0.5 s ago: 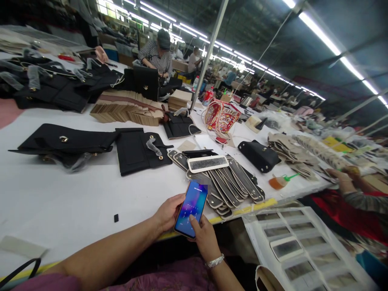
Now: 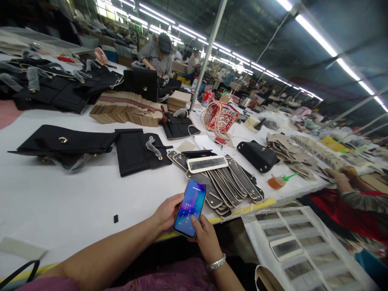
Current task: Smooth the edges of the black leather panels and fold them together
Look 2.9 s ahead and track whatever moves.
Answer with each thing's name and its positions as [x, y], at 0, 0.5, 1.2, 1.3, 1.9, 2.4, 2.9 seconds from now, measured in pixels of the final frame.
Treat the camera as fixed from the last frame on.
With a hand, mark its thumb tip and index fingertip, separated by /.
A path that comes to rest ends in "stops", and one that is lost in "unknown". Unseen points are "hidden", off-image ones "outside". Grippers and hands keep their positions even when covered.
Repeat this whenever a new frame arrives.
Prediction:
right hand: [191, 216]/[189, 218] [198, 216]/[192, 220] [194, 219]/[195, 225] [194, 219]/[195, 225] [196, 232]/[199, 215] [192, 244]/[188, 226] [187, 245]/[184, 226]

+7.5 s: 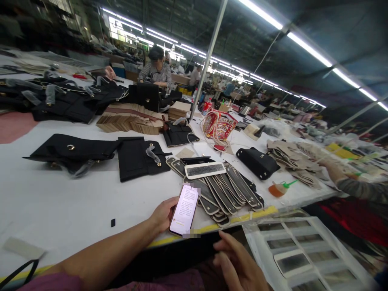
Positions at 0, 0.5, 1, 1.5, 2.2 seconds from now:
right hand: [216, 246]/[217, 231] [185, 236]/[189, 224] [182, 232]/[187, 223] [181, 233]/[188, 222] [183, 230]/[188, 222]

